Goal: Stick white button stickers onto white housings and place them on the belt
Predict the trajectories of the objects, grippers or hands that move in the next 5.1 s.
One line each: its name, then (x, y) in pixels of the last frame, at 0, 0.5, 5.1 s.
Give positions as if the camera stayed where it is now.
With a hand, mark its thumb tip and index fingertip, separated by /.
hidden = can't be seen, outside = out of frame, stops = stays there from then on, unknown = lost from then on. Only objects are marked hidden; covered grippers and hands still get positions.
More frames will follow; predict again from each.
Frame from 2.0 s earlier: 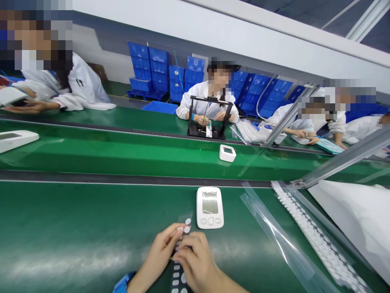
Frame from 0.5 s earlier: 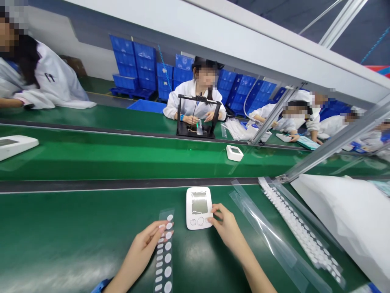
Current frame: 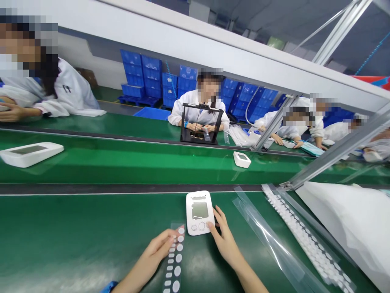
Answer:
white housing with display: (200, 212) (179, 170) hidden
clear strip of white button stickers: (174, 260) (158, 240) (206, 222)
left hand: (175, 235)/(181, 240) (157, 218)/(164, 220) unknown
right hand: (209, 223)/(209, 208) (191, 164)/(187, 165) (205, 207)/(204, 206)

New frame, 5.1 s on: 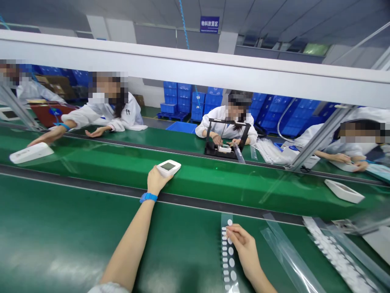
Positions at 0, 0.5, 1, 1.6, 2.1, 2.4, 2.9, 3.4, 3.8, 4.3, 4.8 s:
white housing with display: hidden (198, 252) (200, 237) (197, 233) stops
clear strip of white button stickers: (229, 254) (238, 274) outside outside outside outside (187, 291) (186, 292) outside outside outside
right hand: (229, 234)/(227, 233) (238, 234)/(235, 229) (223, 257)/(223, 256) (199, 273)/(197, 278) (195, 281)/(193, 287) (198, 277)/(193, 284) (202, 253)/(201, 260) (199, 251)/(199, 258) (200, 252)/(200, 257) (199, 252)/(201, 249) (190, 264)/(187, 267)

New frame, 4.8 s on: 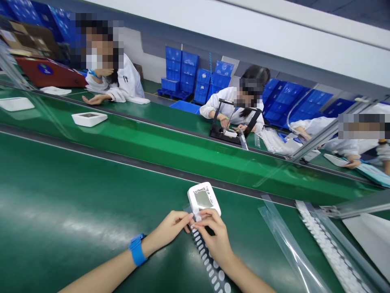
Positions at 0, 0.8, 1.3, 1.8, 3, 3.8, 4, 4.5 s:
white housing with display: (204, 201) (204, 203) (205, 204) (206, 204) (213, 139) (227, 143) stops
clear strip of white button stickers: (206, 252) (196, 247) (197, 248) (197, 250) (185, 219) (197, 232) (198, 231) (199, 228)
left hand: (194, 215)/(194, 230) (189, 207)/(190, 221) (190, 208)/(190, 222) (190, 209)/(189, 222) (177, 189)/(183, 199) (191, 207)/(195, 202) (193, 208)/(196, 201) (192, 210)/(194, 202)
right hand: (197, 225)/(195, 227) (217, 211)/(218, 214) (216, 211)/(218, 215) (218, 204)/(218, 204) (211, 139)/(216, 137) (194, 217)/(191, 212) (195, 214)/(192, 215) (193, 213)/(193, 215)

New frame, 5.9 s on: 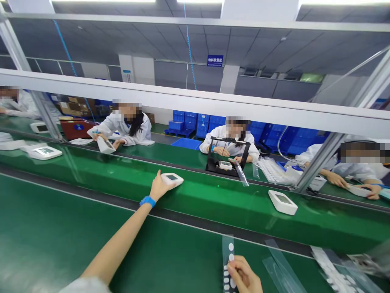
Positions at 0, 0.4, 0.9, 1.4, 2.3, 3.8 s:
white housing with display: (172, 180) outside (195, 286) (201, 249) stops
clear strip of white button stickers: (229, 265) outside outside outside outside outside
left hand: (176, 185)/(161, 171) outside/(189, 240) outside/(187, 247) outside (171, 272)/outside (172, 275)/outside
right hand: (231, 263)/(229, 267) (235, 263)/(233, 265) (233, 270)/(231, 271) outside (199, 265)/(196, 270) (200, 263)/(200, 261)

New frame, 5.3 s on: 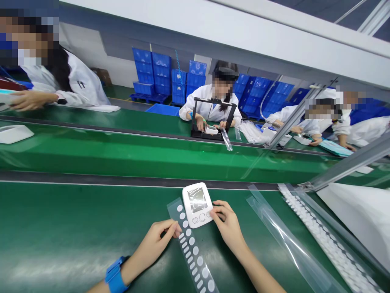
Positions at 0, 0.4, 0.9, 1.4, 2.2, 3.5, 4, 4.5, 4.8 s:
white housing with display: (198, 204) (198, 204) (198, 204) (197, 204) (196, 143) (208, 120) hidden hidden hidden
white housing with display: hidden (73, 138) (73, 138) (73, 138) (73, 138) (73, 138) (125, 140) (180, 213) (189, 214)
clear strip of white button stickers: (191, 247) (191, 246) (191, 248) (191, 252) (171, 233) (190, 240) (208, 229) (223, 219) (229, 234)
left hand: (179, 223)/(178, 239) (178, 222)/(179, 239) (178, 223)/(178, 238) (181, 228)/(182, 242) (160, 207)/(165, 219) (171, 214)/(178, 218) (139, 143)/(108, 142) (157, 234)/(172, 188) (171, 211)/(172, 189)
right hand: (212, 209)/(211, 215) (210, 210)/(210, 216) (210, 211)/(214, 210) (209, 212)/(206, 204) (194, 142)/(199, 140) (183, 228)/(184, 230) unknown

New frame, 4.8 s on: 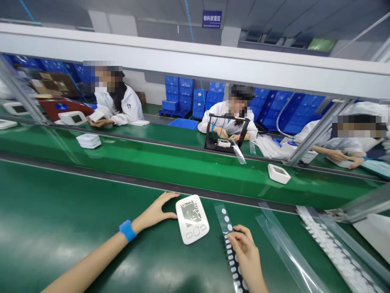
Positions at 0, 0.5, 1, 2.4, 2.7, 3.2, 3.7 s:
clear strip of white button stickers: (230, 248) (190, 255) (177, 254) (178, 254) (179, 254) (190, 259) (189, 260)
left hand: (177, 214)/(180, 194) (190, 246)/(192, 273) (173, 234)/(165, 259) (175, 235)/(167, 258) (176, 234)/(168, 253) (184, 238)/(179, 257) (184, 240)/(180, 262)
right hand: (231, 236)/(227, 238) (194, 252)/(189, 259) (195, 229)/(193, 234) (194, 229)/(195, 231) (196, 227)/(197, 226) (195, 229)/(193, 229) (186, 247)/(186, 251)

